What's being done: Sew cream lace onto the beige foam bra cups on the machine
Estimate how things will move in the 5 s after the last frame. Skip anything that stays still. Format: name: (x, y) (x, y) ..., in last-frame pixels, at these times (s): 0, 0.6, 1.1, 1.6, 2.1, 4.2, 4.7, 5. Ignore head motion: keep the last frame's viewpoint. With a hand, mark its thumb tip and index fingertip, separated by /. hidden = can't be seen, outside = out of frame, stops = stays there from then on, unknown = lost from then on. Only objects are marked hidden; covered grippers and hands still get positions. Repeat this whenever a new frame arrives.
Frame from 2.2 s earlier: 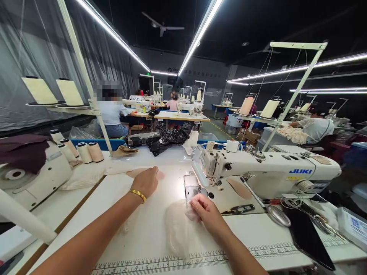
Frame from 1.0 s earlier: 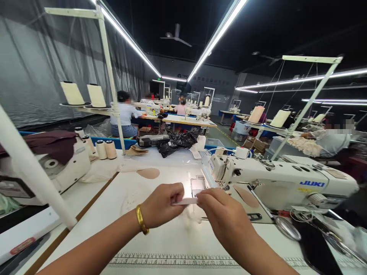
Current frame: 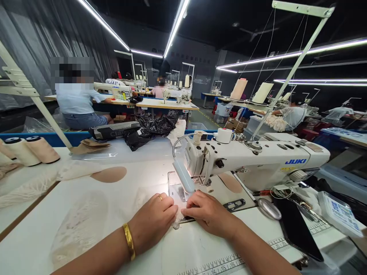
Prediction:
cream lace piece: (177, 216) (171, 220) (174, 217) (172, 216) (150, 207) (175, 222) (175, 216) (176, 213)
beige foam bra cup: (179, 208) (176, 205) (176, 208) (173, 208) (127, 188) (132, 173) stops
beige foam bra cup: (109, 175) (109, 175) (109, 175) (109, 175) hidden (158, 216) (159, 193) (152, 200)
left hand: (173, 212)/(171, 219) (167, 200)/(171, 205) (165, 218)/(165, 222) (155, 233)/(163, 228) (139, 174)/(137, 167) (162, 234)/(169, 200) unknown
right hand: (192, 210)/(181, 216) (194, 209)/(182, 213) (185, 211)/(186, 217) (186, 203)/(185, 208) (185, 204)/(184, 211) (167, 237)/(167, 218) (165, 217)/(163, 201) (160, 214)/(163, 217)

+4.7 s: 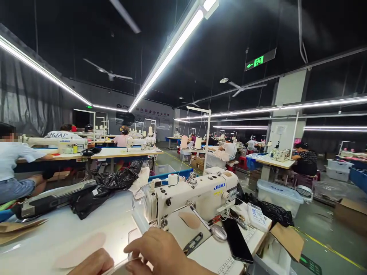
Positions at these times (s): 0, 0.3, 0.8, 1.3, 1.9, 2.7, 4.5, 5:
beige foam bra cup: (119, 266) outside (140, 266) (146, 267) (149, 267) (151, 266) outside outside
right hand: (126, 268)/(125, 252) outside (153, 271)/outside (159, 270)/outside (164, 267)/outside (164, 266)/(153, 272) outside outside

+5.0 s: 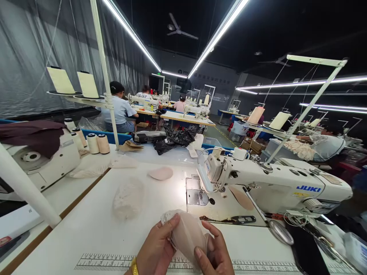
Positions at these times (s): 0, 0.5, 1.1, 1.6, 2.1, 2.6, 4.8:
cream lace piece: (170, 219) (177, 213) (200, 224) (205, 223) (205, 220) (207, 215) (197, 190)
beige foam bra cup: (189, 236) (192, 234) (203, 208) (204, 205) (203, 205) (202, 201) (203, 204)
left hand: (181, 213)/(185, 216) (188, 212)/(195, 217) (185, 218)/(192, 226) (189, 218)/(194, 223) (191, 214)/(196, 221) (184, 206)/(190, 212) (187, 206)/(196, 206)
right hand: (201, 246)/(200, 224) (199, 252)/(201, 222) (212, 206)/(203, 210) (212, 204)/(202, 204) (215, 206)/(204, 205) (213, 211)/(205, 215) unknown

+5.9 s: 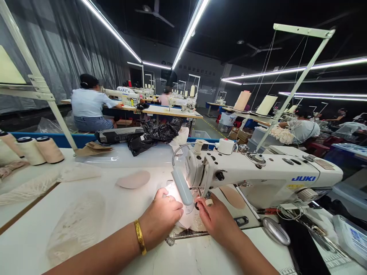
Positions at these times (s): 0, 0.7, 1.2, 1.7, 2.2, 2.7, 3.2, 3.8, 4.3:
cream lace piece: (182, 218) (177, 203) (164, 187) (156, 192) stops
beige foam bra cup: (134, 180) (134, 180) (134, 180) (134, 180) (134, 180) (134, 180) (137, 178) outside (150, 247)
beige foam bra cup: (190, 216) (186, 213) (175, 193) (172, 190) stops
cream lace piece: (77, 226) (77, 226) (77, 226) (77, 226) (47, 268) outside (135, 266) outside (147, 270)
left hand: (170, 215)/(177, 219) (175, 223)/(178, 228) (176, 215)/(177, 218) (166, 264)/(168, 249) outside (87, 246)/(79, 265) (138, 183)/(133, 184) outside/(131, 258) (130, 269)/(141, 256)
right hand: (202, 204)/(195, 204) (199, 218)/(192, 222) (198, 217)/(187, 218) (195, 214)/(189, 213) (171, 246)/(160, 240) outside (150, 235)/(158, 238) (173, 224)/(159, 233) (153, 260)/(145, 250)

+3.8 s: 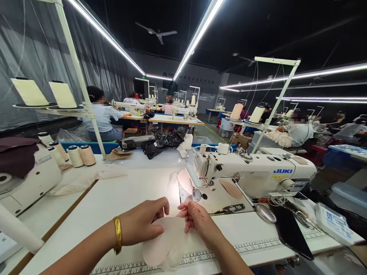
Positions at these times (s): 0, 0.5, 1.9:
beige foam bra cup: (165, 239) (173, 220) (190, 207)
cream lace piece: (174, 257) (175, 228) (167, 192)
left hand: (158, 228)/(165, 218) (164, 227)/(170, 220) (187, 204)/(186, 209)
right hand: (190, 198)/(179, 209) (178, 222)/(173, 214) (201, 205)/(194, 209)

